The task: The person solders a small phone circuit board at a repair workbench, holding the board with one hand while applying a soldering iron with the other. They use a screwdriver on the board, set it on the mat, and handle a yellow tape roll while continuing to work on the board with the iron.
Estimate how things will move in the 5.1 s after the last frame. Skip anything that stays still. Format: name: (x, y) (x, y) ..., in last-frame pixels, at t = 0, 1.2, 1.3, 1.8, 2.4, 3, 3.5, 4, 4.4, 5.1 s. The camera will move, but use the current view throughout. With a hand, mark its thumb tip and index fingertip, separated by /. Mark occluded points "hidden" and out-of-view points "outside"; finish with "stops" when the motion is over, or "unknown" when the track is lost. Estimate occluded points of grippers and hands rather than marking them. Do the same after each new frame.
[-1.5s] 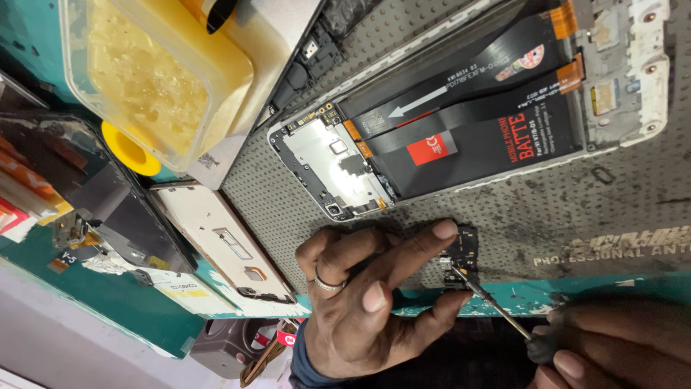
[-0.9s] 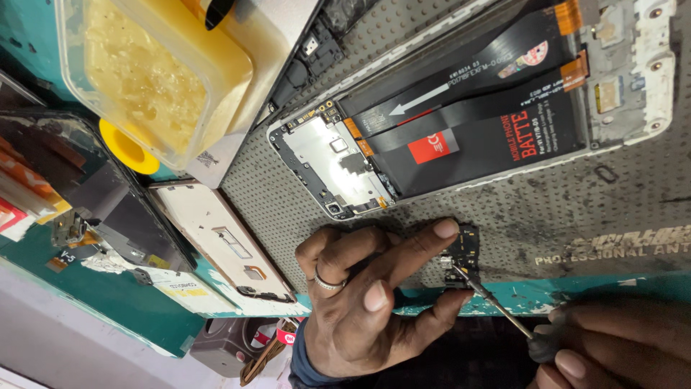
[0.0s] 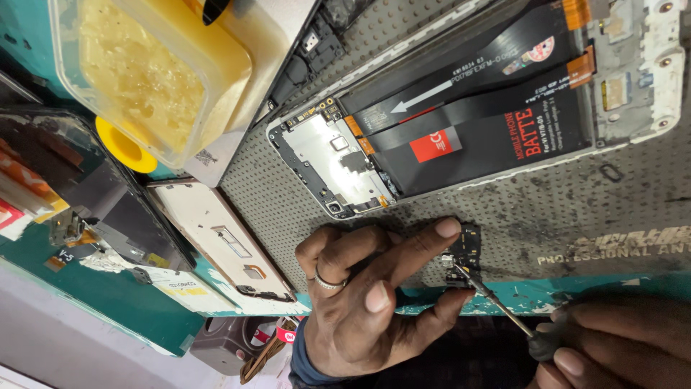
small black circuit board: (464, 256) (464, 255) (463, 255) (466, 257) (466, 257) (453, 260) (466, 239) (460, 270) (449, 278) (450, 277)
yellow-handled soldering iron: (542, 345) (543, 354) (544, 354) (542, 354) (542, 352) (606, 354) outside outside (689, 344) (603, 341)
left hand: (471, 283)/(391, 280) (472, 283)/(383, 281) (471, 284)/(383, 282) (468, 286)/(381, 289) (467, 284)/(383, 294) (439, 274)/(399, 255) (469, 281)/(421, 252) (450, 295)/(441, 280) (430, 276)/(419, 261) (429, 275)/(419, 262)
right hand: (559, 355)/(560, 338) (561, 359)/(568, 324) (563, 362)/(568, 337) (559, 362)/(560, 339) (561, 363)/(560, 337) (604, 365)/(625, 336) outside outside outside (597, 347)/(634, 347)

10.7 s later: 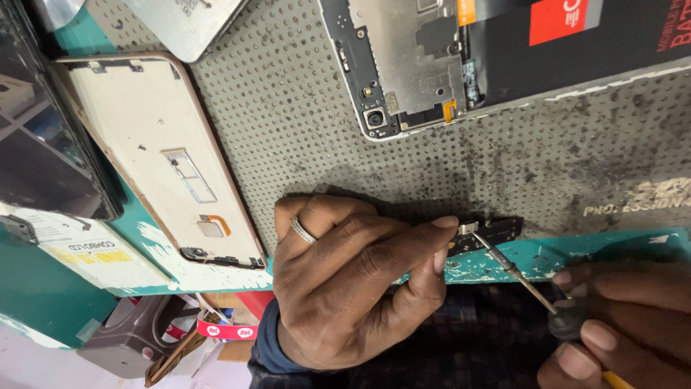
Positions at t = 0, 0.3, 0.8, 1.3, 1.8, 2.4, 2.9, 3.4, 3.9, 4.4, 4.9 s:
right hand: (568, 333)/(600, 323) (555, 333)/(571, 324) (551, 346)/(583, 328) (572, 335)/(604, 327) (558, 336)/(588, 325) (554, 338)/(580, 321) (569, 343)/(596, 328) (565, 332)/(592, 325) stops

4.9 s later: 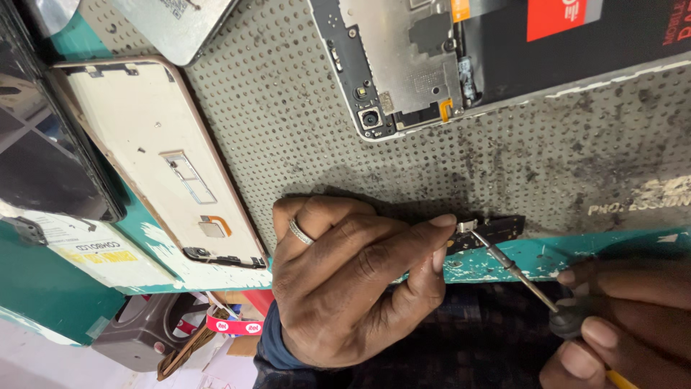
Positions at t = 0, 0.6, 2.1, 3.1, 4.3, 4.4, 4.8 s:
yellow-handled soldering iron: (567, 320) (570, 325) (573, 325) (566, 321) (611, 350) (639, 359) (647, 350)
left hand: (440, 239)/(439, 223) (435, 239)/(435, 220) (434, 237)/(434, 217) (436, 238)/(435, 216) (436, 238)/(436, 213) (434, 235)/(434, 207) (435, 232)/(440, 198)
right hand: (572, 332)/(601, 323) (604, 323)/(590, 287) (559, 358)/(603, 323) (566, 344)/(597, 334) (619, 335)/(610, 306) (611, 305)/(595, 284) (583, 289)/(566, 295)

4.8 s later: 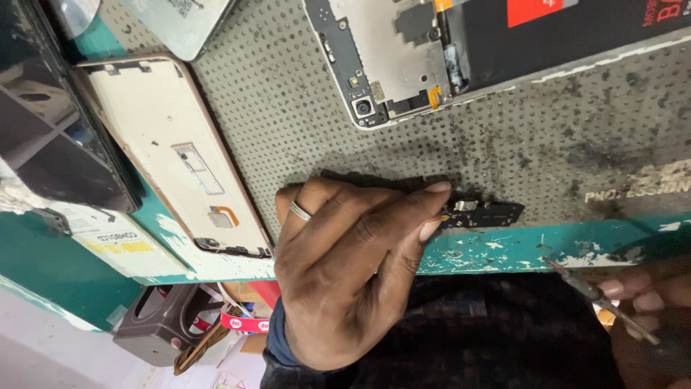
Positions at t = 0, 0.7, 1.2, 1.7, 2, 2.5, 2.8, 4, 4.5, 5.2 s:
small black circuit board: (471, 214) (473, 221) (465, 180) (466, 209) (468, 217) hidden hidden (467, 189) (469, 191) (469, 195)
yellow-handled soldering iron: (669, 354) (662, 344) (656, 310) (623, 292) (590, 297) (550, 299) (533, 296) stops
left hand: (435, 223)/(438, 188) (445, 252)/(432, 198) (470, 264)/(417, 200) (444, 213)/(491, 145) (447, 202)/(502, 139) (435, 217)/(484, 168) (430, 216)/(475, 176) (454, 243)/(490, 185) (443, 246)/(491, 192) (446, 248)/(497, 202)
right hand: (600, 290)/(582, 297) (650, 340)/(632, 291) (652, 311)/(649, 278) (608, 281)/(619, 249) (564, 314)/(615, 299) (555, 319)/(570, 303) (532, 311)/(545, 302) (534, 316)/(542, 301) (533, 316)/(546, 302) (529, 323)/(547, 312)

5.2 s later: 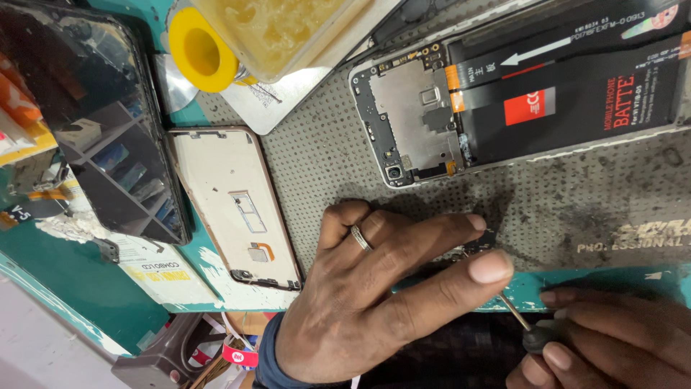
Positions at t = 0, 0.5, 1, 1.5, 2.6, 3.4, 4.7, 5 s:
small black circuit board: (478, 242) (479, 245) (480, 248) (478, 247) (467, 237) outside outside outside
yellow-handled soldering iron: (538, 339) (539, 341) (540, 343) (544, 345) (645, 384) outside outside outside
left hand: (459, 288)/(503, 251) (460, 292)/(505, 259) (467, 298)/(504, 260) (464, 291)/(507, 259) (462, 278)/(395, 231) unknown
right hand: (538, 364)/(555, 353) (531, 373)/(551, 357) (544, 368)/(559, 355) (551, 367)/(560, 352) (586, 364)/(594, 343) outside outside outside

